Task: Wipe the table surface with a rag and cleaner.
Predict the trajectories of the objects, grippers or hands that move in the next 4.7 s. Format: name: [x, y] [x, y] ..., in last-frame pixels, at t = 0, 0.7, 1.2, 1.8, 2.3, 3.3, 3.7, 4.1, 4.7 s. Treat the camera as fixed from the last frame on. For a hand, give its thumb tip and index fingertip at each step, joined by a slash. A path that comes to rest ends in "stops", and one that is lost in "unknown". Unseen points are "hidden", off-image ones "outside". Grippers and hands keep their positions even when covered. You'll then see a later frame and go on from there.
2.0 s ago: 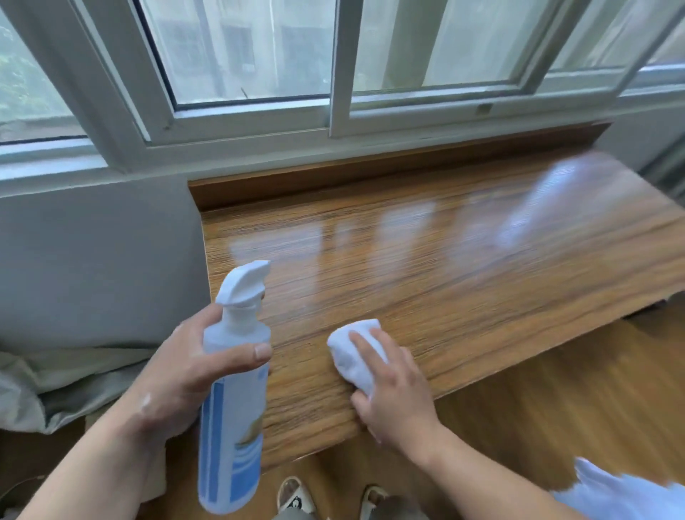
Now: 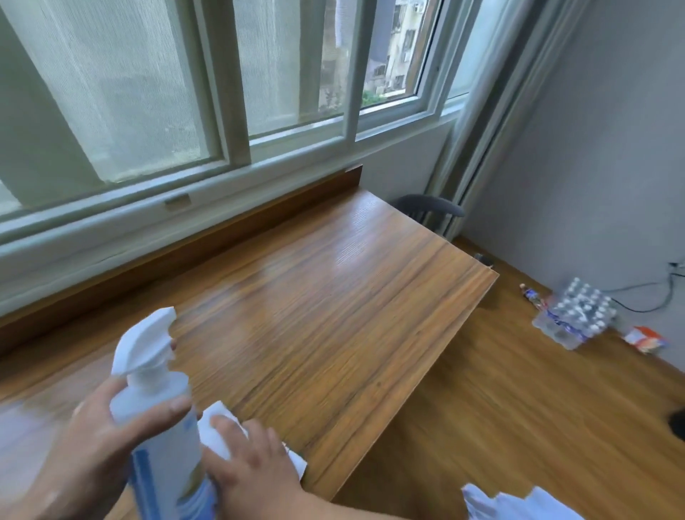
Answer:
white and blue spray bottle: [163, 445] [233, 324] [301, 259] [310, 245] [328, 243] [346, 248] [353, 256] [363, 265] [357, 272]
white rag: [230, 434] [281, 327] [359, 218] [283, 234] [358, 195] [375, 202] [388, 292] [413, 225] [432, 274]
left hand: [175, 425]/[166, 366] [262, 274]/[253, 263] [329, 213]/[305, 214] [336, 194]/[307, 207] [358, 200]/[327, 203] [379, 204]/[349, 203] [389, 211]/[357, 213] [399, 226]/[373, 217] [390, 240]/[371, 226]
right hand: [205, 506]/[198, 461] [291, 359]/[272, 313] [357, 233]/[357, 207] [298, 247]/[279, 220] [362, 200]/[355, 179] [379, 211]/[376, 188] [404, 319]/[380, 280] [416, 235]/[414, 212] [442, 292]/[433, 261]

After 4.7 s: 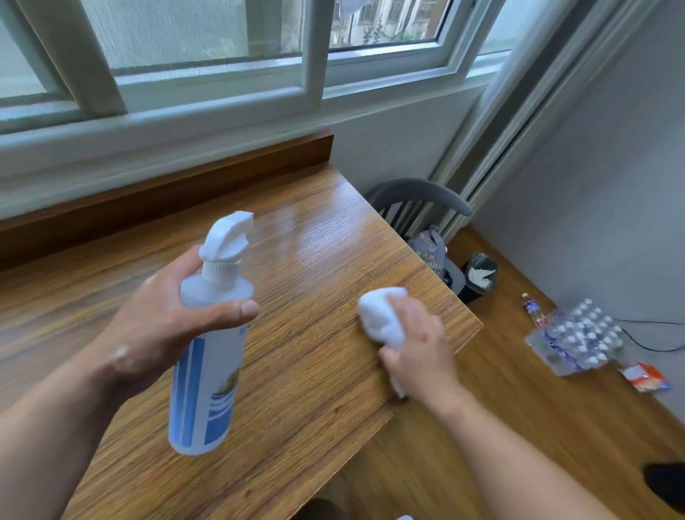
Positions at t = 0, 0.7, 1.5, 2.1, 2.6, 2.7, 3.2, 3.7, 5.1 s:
white and blue spray bottle: [211, 345] [173, 337] [210, 192] [208, 167] [209, 177] stops
white rag: [383, 318] [300, 349] [314, 315] [305, 272] [310, 269] [312, 266] [321, 254] [315, 260] [304, 181]
left hand: [252, 317]/[249, 268] [196, 305]/[189, 258] [238, 151]/[197, 131] [250, 144]/[185, 112] [302, 277]/[277, 285] [306, 277]/[285, 289] [307, 262]/[266, 251] [309, 273]/[293, 237] [282, 184]/[261, 186]
right hand: [390, 348]/[389, 298] [326, 385]/[296, 317] [324, 335]/[323, 289] [348, 280]/[311, 237] [328, 254]/[346, 236] [330, 258]/[343, 229] [349, 249]/[347, 205] [329, 276]/[317, 250] [328, 176]/[327, 160]

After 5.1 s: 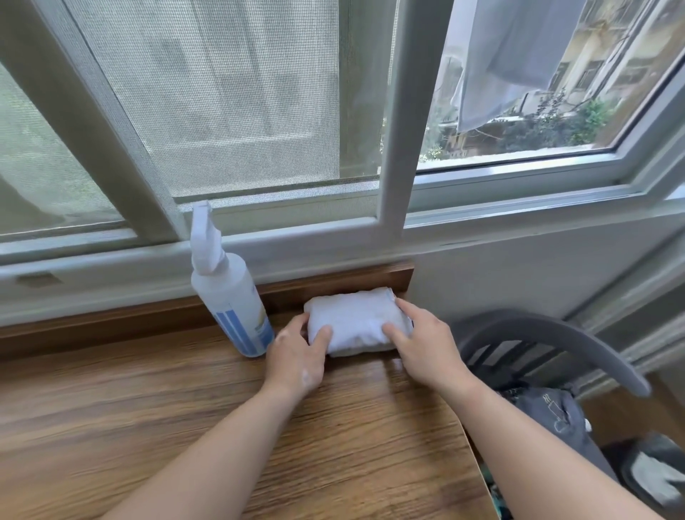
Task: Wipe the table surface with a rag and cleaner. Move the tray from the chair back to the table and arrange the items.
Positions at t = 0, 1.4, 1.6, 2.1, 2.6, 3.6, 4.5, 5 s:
black tray: [530, 476] [530, 476] [530, 476] [530, 476] [530, 476] [531, 473] outside outside
grey hair dryer bag: [551, 418] [551, 418] [551, 418] [551, 418] [551, 418] [551, 418] outside outside
blue-label water bottle: [494, 403] [494, 403] [494, 403] [494, 403] [494, 403] [494, 403] [611, 400] outside
blue-label water bottle: hidden [584, 426] [584, 426] [584, 426] [584, 426] [584, 426] outside outside
clear drinking glass: hidden hidden hidden hidden [533, 483] [533, 483] outside outside
left hand: [325, 324]/[308, 314] [663, 480]/[558, 415] [617, 458]/[551, 420] [586, 494]/[525, 461] [516, 481]/[458, 461] [502, 475]/[454, 465] outside/[554, 481] outside
right hand: [389, 324]/[398, 297] outside/[682, 471] outside/[673, 454] [657, 500]/[629, 457] [591, 486]/[575, 426] [574, 476]/[571, 422] outside outside

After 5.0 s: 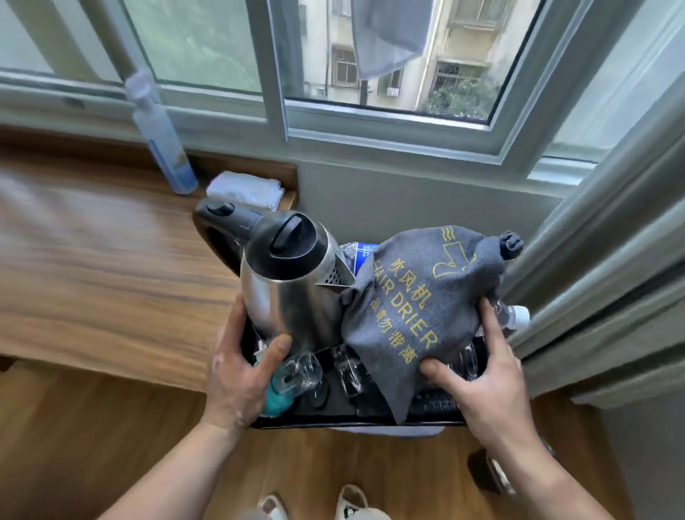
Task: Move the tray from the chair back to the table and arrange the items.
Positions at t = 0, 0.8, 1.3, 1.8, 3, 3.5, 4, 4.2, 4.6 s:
black tray: [348, 365] outside outside outside outside outside outside stops
grey hair dryer bag: [420, 306] outside outside outside outside outside outside outside outside
blue-label water bottle: [361, 257] [32, 233] outside outside outside outside outside stops
blue-label water bottle: [507, 316] [67, 264] outside outside outside outside outside stops
clear drinking glass: [349, 370] outside outside outside outside outside outside stops
clear drinking glass: [462, 362] [96, 315] outside outside outside outside outside stops
left hand: [283, 336]/[255, 300] outside outside outside outside outside outside outside outside
right hand: [427, 367]/[483, 295] outside/[78, 243] outside outside outside outside outside outside outside

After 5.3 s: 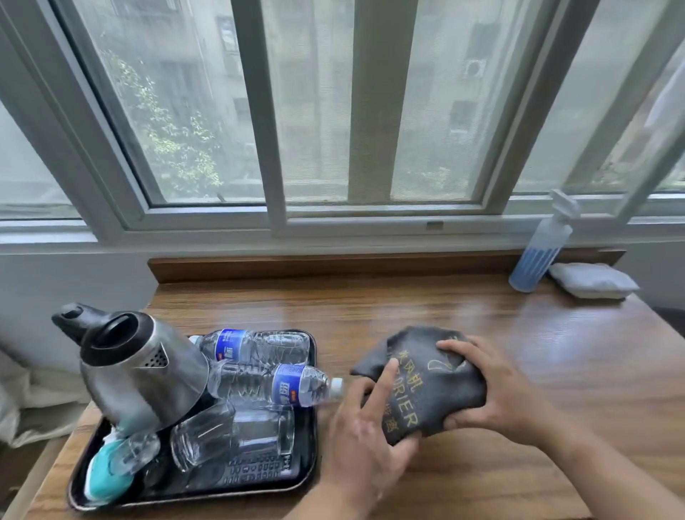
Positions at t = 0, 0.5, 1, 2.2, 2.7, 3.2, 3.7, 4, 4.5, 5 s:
grey hair dryer bag: [423, 381] [445, 402] [409, 399] stops
blue-label water bottle: [252, 347] [252, 347] [252, 347] [266, 349] [237, 301] [240, 328] [233, 324] [243, 322] [237, 322] [244, 325]
blue-label water bottle: [273, 385] [273, 385] [273, 385] [280, 376] [283, 350] [288, 344] [269, 329] [272, 322] [264, 324] [278, 327]
left hand: [421, 440]/[396, 357] [440, 459]/[420, 380] [339, 410]/[299, 341] [263, 346]/[290, 324] [261, 328]/[259, 319] [253, 312]/[252, 256] [264, 327]/[230, 312] [269, 330]/[245, 309] [267, 338]/[234, 308] [264, 357]/[243, 325]
right hand: [445, 433]/[435, 347] [463, 454]/[455, 379] [426, 405]/[423, 325] [311, 400]/[314, 356] [313, 359]/[306, 314] [316, 349]/[305, 306] [294, 324]/[279, 286] [290, 317]/[271, 279] [283, 331]/[273, 278] [271, 375]/[285, 326]

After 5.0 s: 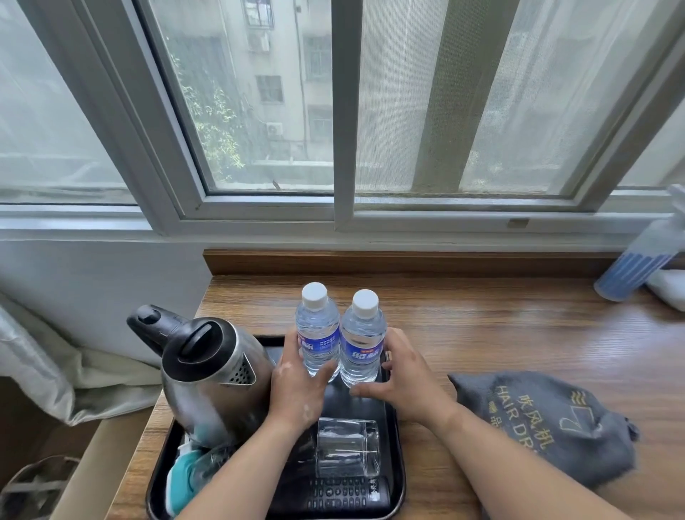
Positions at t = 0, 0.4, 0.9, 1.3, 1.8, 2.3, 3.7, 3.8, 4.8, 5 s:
blue-label water bottle: [318, 332] [320, 329] [324, 320] [325, 321] stops
blue-label water bottle: [363, 340] [367, 333] [368, 320] stops
clear drinking glass: [305, 448] [305, 448] [305, 448] [305, 448] [305, 448] [305, 448] [293, 467] [294, 464] [317, 425] [324, 412]
clear drinking glass: [348, 448] [348, 448] [348, 448] [348, 448] [348, 448] [348, 448] [348, 450] [347, 450] [378, 402] [371, 403]
left hand: [336, 367]/[316, 331] [333, 360]/[313, 329] [337, 365]/[320, 331] [343, 362]/[320, 331] [348, 365]/[324, 331] [342, 361]/[323, 333] [293, 483]/[293, 404] [286, 495]/[295, 416] [330, 430]/[319, 358] [337, 423]/[323, 356]
right hand: [350, 390]/[361, 335] [364, 371]/[364, 331] [357, 364]/[366, 319] [353, 366]/[371, 321] [362, 367]/[372, 318] [359, 365]/[369, 317] [365, 493]/[373, 398] [362, 488]/[372, 394] [377, 426]/[394, 350] [368, 423]/[380, 350]

